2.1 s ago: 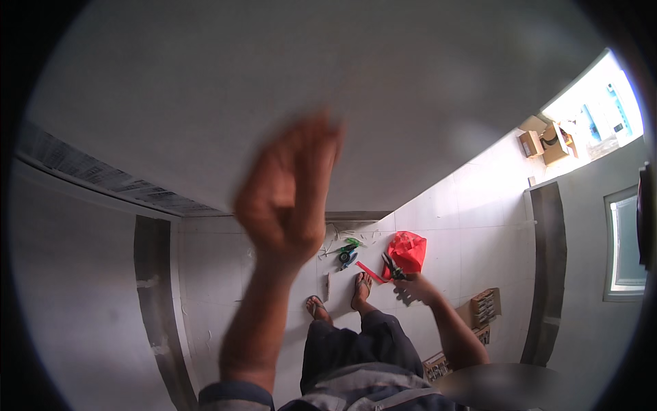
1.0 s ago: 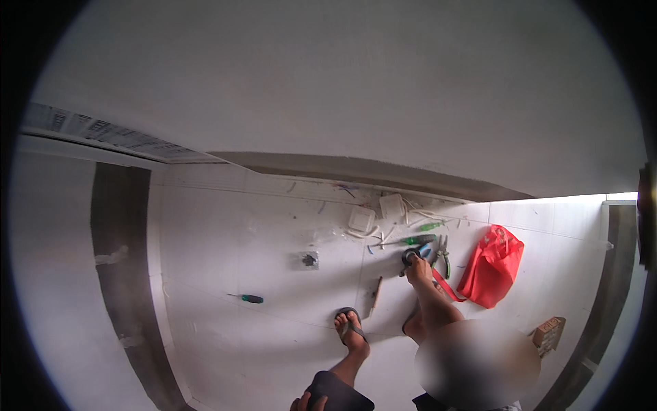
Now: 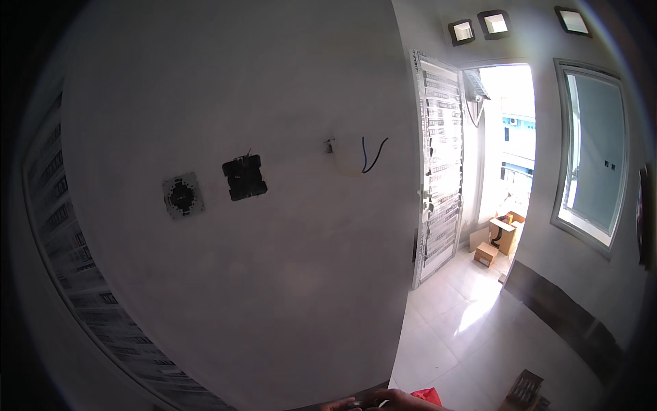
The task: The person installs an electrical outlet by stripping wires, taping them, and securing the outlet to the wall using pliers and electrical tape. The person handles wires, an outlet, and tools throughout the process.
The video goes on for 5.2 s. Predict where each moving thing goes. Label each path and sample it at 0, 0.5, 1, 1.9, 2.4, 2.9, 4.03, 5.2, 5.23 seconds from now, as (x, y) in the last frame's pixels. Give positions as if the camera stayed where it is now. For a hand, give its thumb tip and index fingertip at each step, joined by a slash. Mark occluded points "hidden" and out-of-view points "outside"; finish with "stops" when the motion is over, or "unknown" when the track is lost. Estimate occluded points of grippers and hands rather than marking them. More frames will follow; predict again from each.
black electrical tape roll: (376, 405) (395, 329) (420, 281) (405, 309) (403, 317) (401, 337) (366, 370) (371, 376) (371, 375)
left hand: (358, 406)/(355, 398) (382, 336)/(378, 328) (404, 288)/(402, 279) (392, 307)/(391, 298) (384, 325)/(386, 317) (382, 340)/(376, 337) (350, 366)/(363, 356) (364, 371)/(374, 366) (365, 370)/(375, 366)
right hand: outside/(359, 402) (395, 347)/(400, 334) (415, 306)/(426, 288) (405, 328)/(408, 317) (398, 341)/(407, 324) (391, 355)/(402, 341) (377, 371)/(376, 361) (383, 388)/(381, 379) (382, 388)/(381, 380)

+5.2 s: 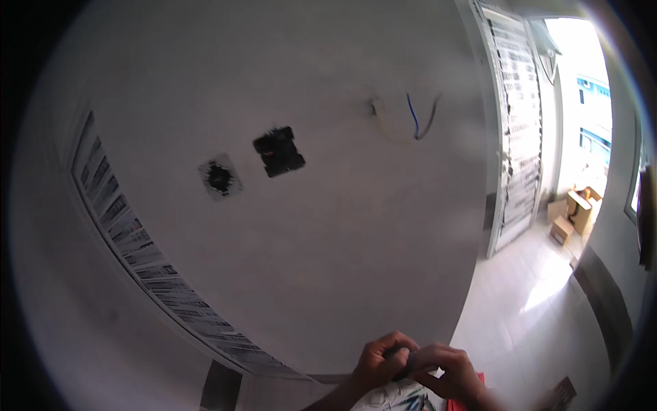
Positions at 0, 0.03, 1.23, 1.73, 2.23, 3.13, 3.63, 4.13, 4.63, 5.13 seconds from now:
black electrical tape roll: (401, 363) (403, 361) (398, 352) (420, 324) (444, 306) (509, 193) (516, 212) (477, 130) (441, 109) (438, 114)
white cable with blue and black wires: (417, 138) (417, 138) (417, 138) (417, 138) (417, 138) (419, 122) (422, 127) (409, 120) (415, 128) (405, 120)
left hand: (400, 353)/(412, 349) (402, 352)/(413, 349) (396, 332)/(406, 331) (422, 350)/(414, 333) (430, 311)/(427, 301) (428, 109)/(413, 97) (437, 113)/(426, 113) (418, 121)/(412, 112) (419, 127)/(416, 103) (423, 126)/(425, 113)
right hand: (412, 376)/(412, 367) (412, 376)/(412, 368) (414, 353)/(418, 347) (427, 335)/(420, 326) (435, 330)/(442, 317) (517, 196)/(503, 193) (523, 214)/(511, 218) (480, 149)/(478, 138) (446, 131)/(443, 117) (445, 141)/(440, 123)

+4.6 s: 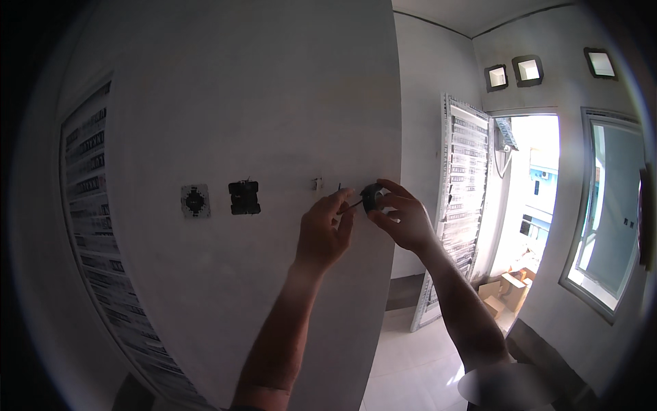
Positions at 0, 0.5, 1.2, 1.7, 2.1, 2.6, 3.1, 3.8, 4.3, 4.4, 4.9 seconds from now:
black electrical tape roll: (372, 198) (368, 202) (371, 212) (376, 225) (373, 227) (385, 208) (379, 196) (374, 225) (366, 211) (366, 224) (368, 205)
left hand: (350, 208)/(353, 192) (353, 208)/(357, 200) (355, 213)/(356, 206) (356, 217)/(355, 213) stops
right hand: (371, 215)/(372, 204) (368, 221)/(369, 209) (370, 227)/(378, 211) (375, 229)/(375, 206) (378, 218)/(371, 213) (379, 210)/(376, 201) (382, 208)/(372, 199) (363, 246)/(374, 228) (356, 223)/(358, 221) (355, 240)/(363, 239) (368, 225)/(368, 215)

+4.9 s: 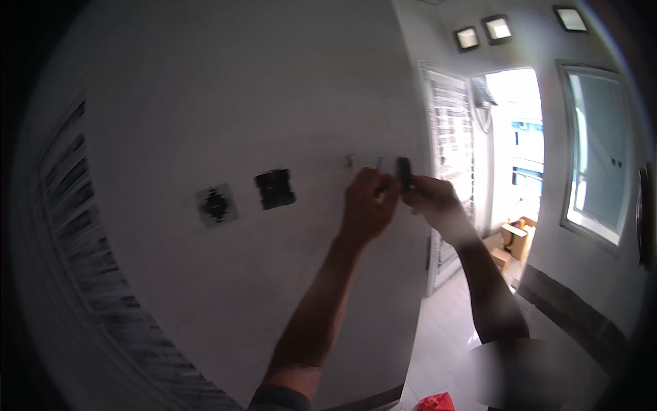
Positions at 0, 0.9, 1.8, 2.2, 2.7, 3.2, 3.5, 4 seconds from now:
black electrical tape roll: (404, 175) (415, 199) (400, 163) (410, 201) (404, 200) (407, 195) (406, 171) (411, 171)
white cable with blue and black wires: (380, 170) (381, 176) (380, 171) (393, 179) (380, 172) stops
right hand: (410, 193)/(404, 184) (411, 182)/(408, 185) (413, 171)/(398, 173) (404, 189)/(404, 189) (403, 203)/(401, 194) (410, 204)/(406, 192) (410, 195)/(408, 184) (412, 194)/(404, 190)

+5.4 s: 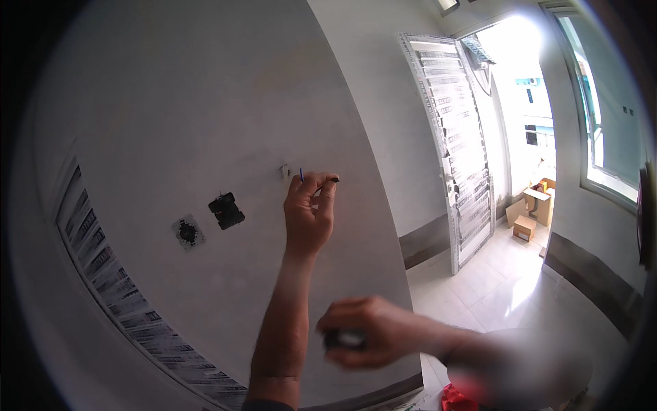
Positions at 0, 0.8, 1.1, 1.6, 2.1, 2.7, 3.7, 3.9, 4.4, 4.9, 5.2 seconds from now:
black electrical tape roll: (345, 339) (414, 308) (416, 308) (413, 292) (407, 302) (347, 180) (328, 172) (325, 176) (335, 184) (338, 182) (326, 160)
white cable with blue and black wires: (316, 189) (307, 185) (313, 190) (307, 196) (307, 196) (304, 197) (315, 195) (316, 196) (320, 198) stops
left hand: (334, 187)/(334, 182) (336, 185)/(332, 189) (340, 186)/(333, 183) (388, 286)/(382, 262) (391, 308)/(392, 299) (301, 201)/(301, 198) (311, 189)/(308, 179) (309, 188)/(307, 178) (314, 190)/(316, 184) stops
right hand: (336, 342)/(333, 323) (405, 314)/(396, 307) (407, 314)/(399, 307) (410, 306)/(416, 298) (408, 325)/(409, 308) (349, 209)/(350, 192) (336, 189)/(329, 171) (333, 192)/(326, 175) (324, 176)/(320, 181) (333, 195)/(321, 176) (340, 185)/(334, 166)

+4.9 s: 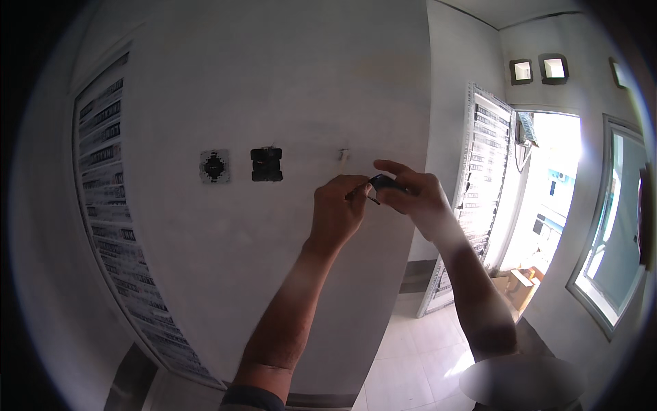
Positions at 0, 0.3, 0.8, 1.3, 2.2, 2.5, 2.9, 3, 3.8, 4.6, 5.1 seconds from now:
black electrical tape roll: (390, 187) (383, 163) (385, 188) (392, 192) (402, 167) (389, 203) (375, 165) (381, 194) (375, 184) (368, 195) (379, 201)
white cable with blue and black wires: (368, 195) (371, 194) (368, 196) (369, 197) (368, 196) (375, 186) (372, 196) (367, 195) (365, 196) (343, 160) (361, 193)
right hand: (383, 196)/(376, 174) (387, 191)/(387, 171) (386, 192)/(384, 175) (390, 186)/(380, 173) (401, 175)/(383, 172) (375, 210)/(383, 195) (383, 183)/(376, 182) (383, 210)/(384, 205) (383, 175)/(373, 174) (375, 180)/(367, 175) (375, 211)/(379, 205)

